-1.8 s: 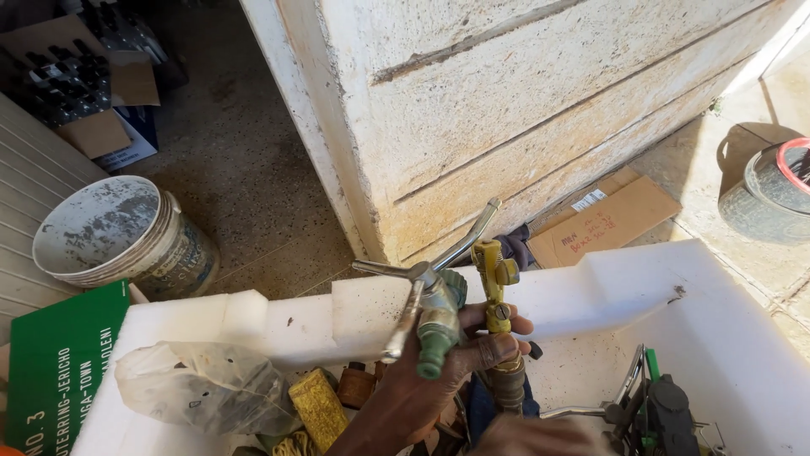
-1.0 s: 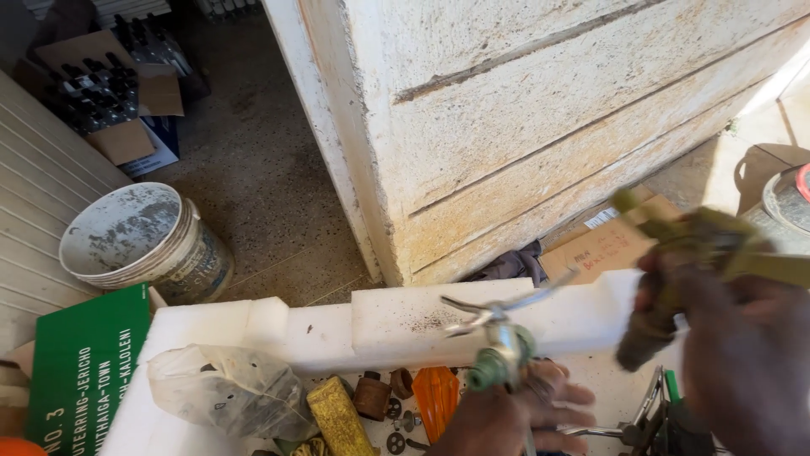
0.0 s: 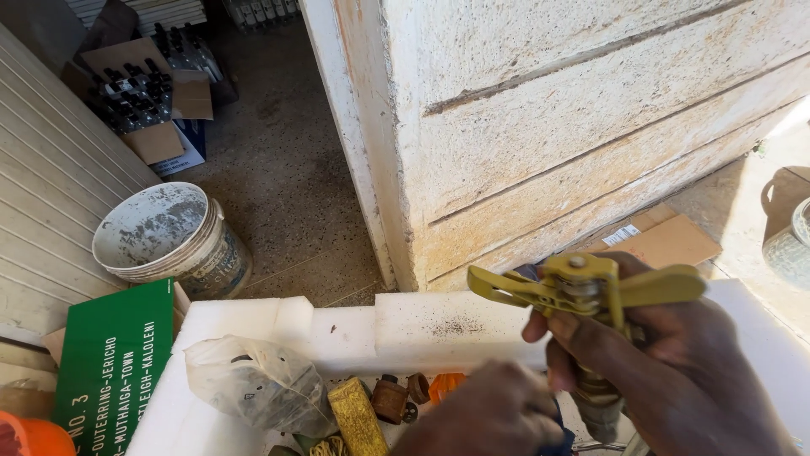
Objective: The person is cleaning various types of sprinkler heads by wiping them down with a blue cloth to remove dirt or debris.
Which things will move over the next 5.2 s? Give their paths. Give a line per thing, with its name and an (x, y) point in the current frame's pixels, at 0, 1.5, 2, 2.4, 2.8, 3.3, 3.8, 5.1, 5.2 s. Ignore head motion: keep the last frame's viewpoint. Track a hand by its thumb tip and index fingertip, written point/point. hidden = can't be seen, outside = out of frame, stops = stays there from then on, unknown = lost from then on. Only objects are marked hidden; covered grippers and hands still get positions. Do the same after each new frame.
yellow impact sprinkler head: (582, 301) (455, 353) (440, 346) (447, 341) (447, 335) (454, 346) (472, 362) (450, 344) (446, 338)
blue cloth: (559, 431) (559, 431) (519, 440) (645, 438) (601, 382) (545, 375) (541, 382) (592, 360) (610, 374)
left hand: (559, 439)/(533, 444) (419, 337)/(482, 354) (414, 335)/(454, 327) (421, 336)/(473, 323) (462, 341)/(475, 337) (494, 353)/(483, 329) (501, 370)/(480, 337) (467, 345)/(473, 339) (460, 340)/(466, 332)
right hand: (558, 314)/(543, 307) (517, 346)/(509, 373) (539, 454)/(545, 443) (739, 450)/outside (609, 314)/(586, 296) (534, 347)/(538, 308) (528, 350)/(513, 345) (537, 362)/(496, 334) (533, 365)/(496, 338)

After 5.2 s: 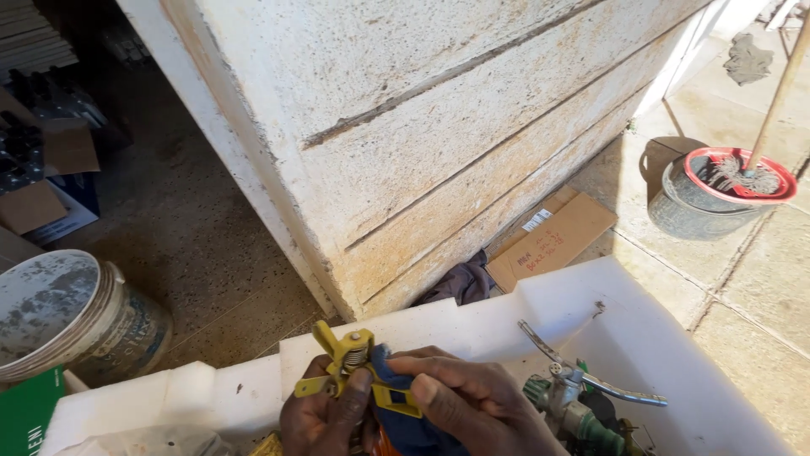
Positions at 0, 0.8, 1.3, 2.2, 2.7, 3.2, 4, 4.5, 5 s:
yellow impact sprinkler head: (353, 370) (339, 382) (329, 391) (322, 412) (340, 411) (336, 423) (313, 383) (301, 369) (304, 367)
blue cloth: (405, 412) (342, 370) (384, 393) (404, 412) (387, 414) (395, 427) (400, 415) (392, 438) (381, 445)
right hand: (419, 384)/(387, 363) (327, 339)/(318, 326) (348, 335)/(350, 342) (379, 323)/(379, 325) (363, 357)/(346, 330) (357, 415)/(334, 351) (382, 339)/(378, 333) (355, 372)/(352, 377) (359, 361)/(342, 366)

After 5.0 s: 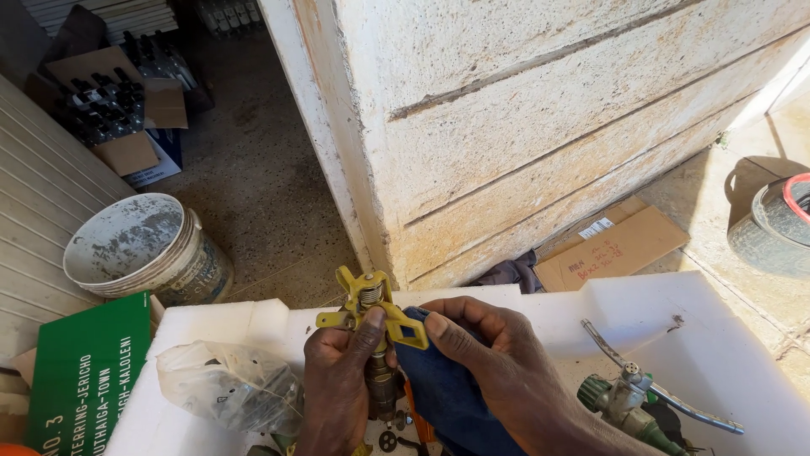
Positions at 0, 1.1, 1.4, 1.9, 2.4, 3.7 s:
yellow impact sprinkler head: (370, 319) (378, 327) (397, 352) (395, 348) (395, 359) (397, 351)
blue cloth: (445, 393) (461, 382) (465, 383) (451, 384) (448, 393) (471, 397)
left hand: (380, 309)/(393, 356) (331, 317)/(393, 292) (346, 335)/(423, 302) (364, 335)/(414, 294) (371, 343)/(421, 301) (388, 303)/(409, 354)
right hand: (428, 319)/(407, 323) (446, 298)/(431, 297) (441, 300)/(440, 300) (424, 327)/(415, 313) (422, 332)/(414, 313) (445, 408)/(462, 409)

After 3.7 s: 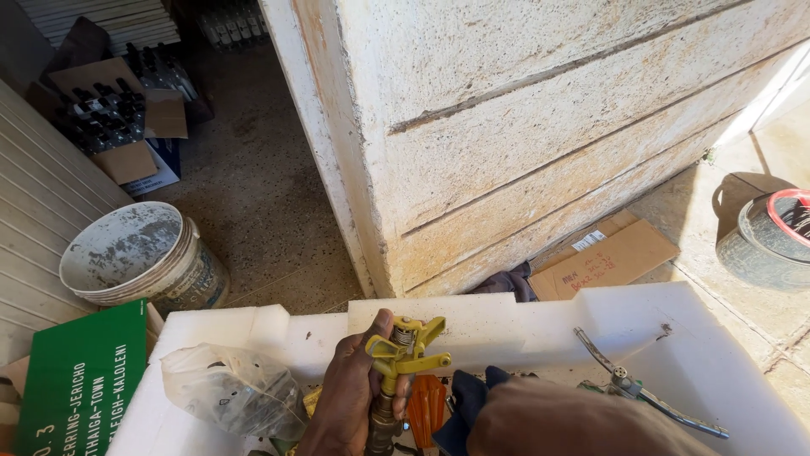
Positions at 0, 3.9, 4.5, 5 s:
yellow impact sprinkler head: (397, 357) (419, 364) (418, 355) (415, 352)
blue cloth: (468, 405) (511, 439) (513, 408) (508, 376)
left hand: (390, 310)/(409, 360) (400, 316)/(452, 335) (393, 314)/(448, 325) (390, 308)/(432, 337)
right hand: (442, 415)/(460, 417) outside/(561, 439) outside/(496, 455) (530, 315)/(524, 329)

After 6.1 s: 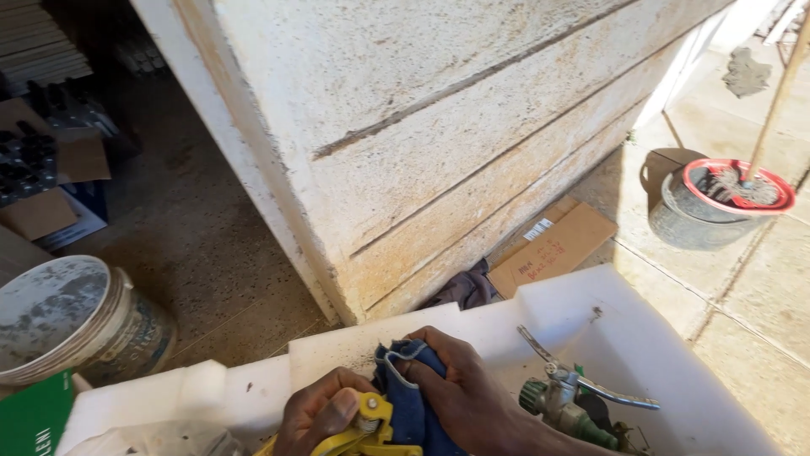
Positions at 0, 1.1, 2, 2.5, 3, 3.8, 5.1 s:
yellow impact sprinkler head: (364, 433) (301, 394) (316, 379) (328, 350) (387, 382) (405, 338) (396, 348)
blue cloth: (411, 399) (370, 450) outside (385, 454) (421, 447) (429, 421) (435, 411)
left hand: (355, 390)/(375, 401) (260, 362)/(301, 365) (262, 363)/(333, 354) (321, 373)/(335, 349) (368, 375)/(373, 338) (401, 396)/(373, 339) (400, 389)/(394, 356)
right hand: (395, 355)/(393, 358) outside/(362, 414) outside/(354, 436) (364, 441)/(374, 437) (375, 411)/(367, 393) (411, 351)/(396, 345) (395, 368)/(401, 374)

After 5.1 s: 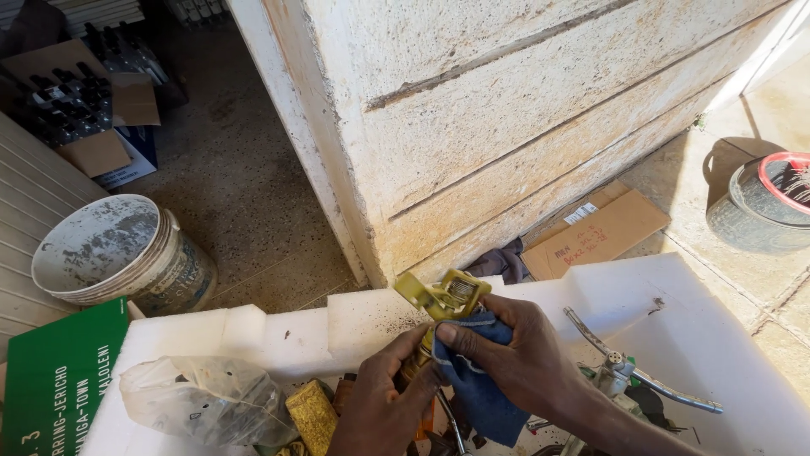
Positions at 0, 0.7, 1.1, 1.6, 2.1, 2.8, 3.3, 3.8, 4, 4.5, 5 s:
yellow impact sprinkler head: (440, 310) (425, 298) (435, 304) (424, 307) (402, 311) (403, 328) (423, 347) (432, 356) (424, 352) (403, 339) (402, 338)
blue cloth: (478, 377) (468, 386) (466, 390) (473, 385) (487, 340) (468, 356) (472, 386) (500, 405) (492, 398) (477, 380) (484, 366)
left hand: (442, 351)/(435, 318) (413, 333)/(431, 325) (419, 342)/(424, 320) (416, 338)/(420, 329) (406, 332)/(401, 325) (414, 341)/(414, 326) (428, 351)/(419, 363) (428, 355)/(427, 342) (412, 337)/(424, 364) (389, 316)/(403, 324) (383, 311)/(412, 328)
right hand: (441, 329)/(444, 337) (440, 334)/(433, 319) (436, 334)/(427, 324) (442, 342)/(438, 323) (472, 315)/(469, 275) (449, 339)/(449, 301) (452, 333)/(446, 336) (467, 350)/(462, 340) (459, 335)/(462, 349) (482, 307)/(475, 311) (487, 290)/(482, 296)

